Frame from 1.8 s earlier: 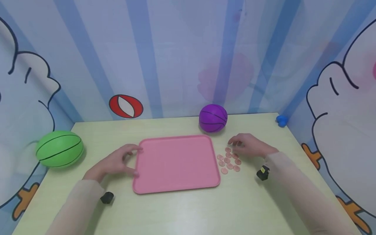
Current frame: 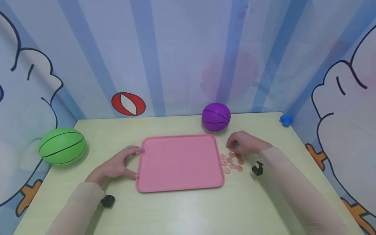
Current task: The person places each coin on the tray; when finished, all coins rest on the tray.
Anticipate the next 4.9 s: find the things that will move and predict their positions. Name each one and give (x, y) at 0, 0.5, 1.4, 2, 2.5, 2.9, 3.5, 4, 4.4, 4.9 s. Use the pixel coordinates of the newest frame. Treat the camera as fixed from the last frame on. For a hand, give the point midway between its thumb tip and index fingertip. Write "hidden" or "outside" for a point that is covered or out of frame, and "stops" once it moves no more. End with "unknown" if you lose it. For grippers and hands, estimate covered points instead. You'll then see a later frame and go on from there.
small copper coin: (231, 149) (231, 149) (233, 149) (233, 148) (221, 146) (200, 146) (179, 147) (171, 149) (169, 149) (167, 150)
right hand: (226, 147) (227, 147) (227, 147) (229, 147) (217, 145) (198, 146) (179, 147) (171, 148) (169, 147) (168, 147)

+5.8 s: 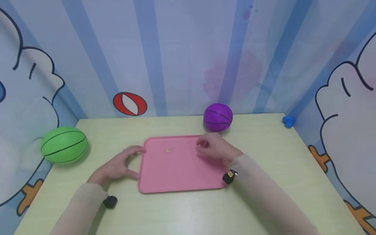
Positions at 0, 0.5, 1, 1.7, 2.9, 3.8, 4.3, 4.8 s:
right hand: (196, 145) (214, 144) (227, 152) stops

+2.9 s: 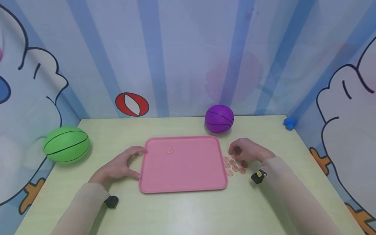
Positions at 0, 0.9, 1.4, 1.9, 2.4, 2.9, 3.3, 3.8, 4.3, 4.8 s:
small copper coin: (234, 157) (234, 156) (234, 156) (235, 155) (235, 154) (222, 148) (205, 149) (191, 149) (182, 149) (181, 151)
right hand: (229, 153) (230, 154) (229, 154) (229, 153) (229, 152) (217, 148) (202, 148) (189, 147) (181, 148) (181, 148)

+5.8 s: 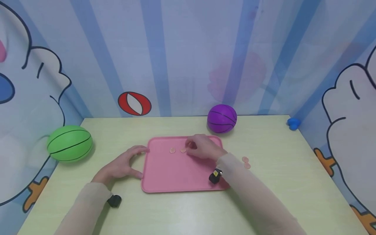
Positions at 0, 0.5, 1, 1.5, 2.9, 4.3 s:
right hand: (186, 147) (203, 145) (219, 146) (231, 152) (236, 154) (236, 155)

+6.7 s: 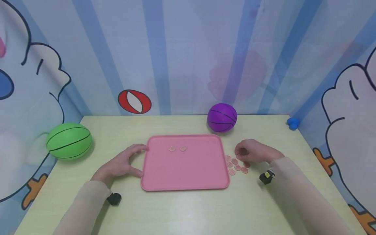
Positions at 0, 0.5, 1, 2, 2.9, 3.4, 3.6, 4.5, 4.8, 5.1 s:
small copper coin: (239, 157) (239, 156) (240, 155) (224, 146) (196, 148) stops
right hand: (234, 155) (235, 154) (234, 154) (219, 146) (194, 147) (193, 147) (192, 147) (196, 146) (203, 145) (214, 143)

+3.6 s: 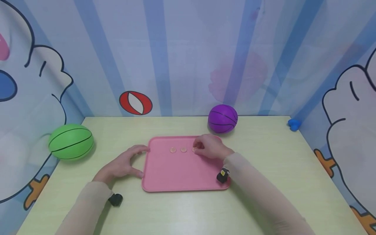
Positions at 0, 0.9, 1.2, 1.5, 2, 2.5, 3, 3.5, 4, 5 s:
right hand: (193, 148) (197, 147) (204, 146) (215, 144) (229, 146) (230, 157) stops

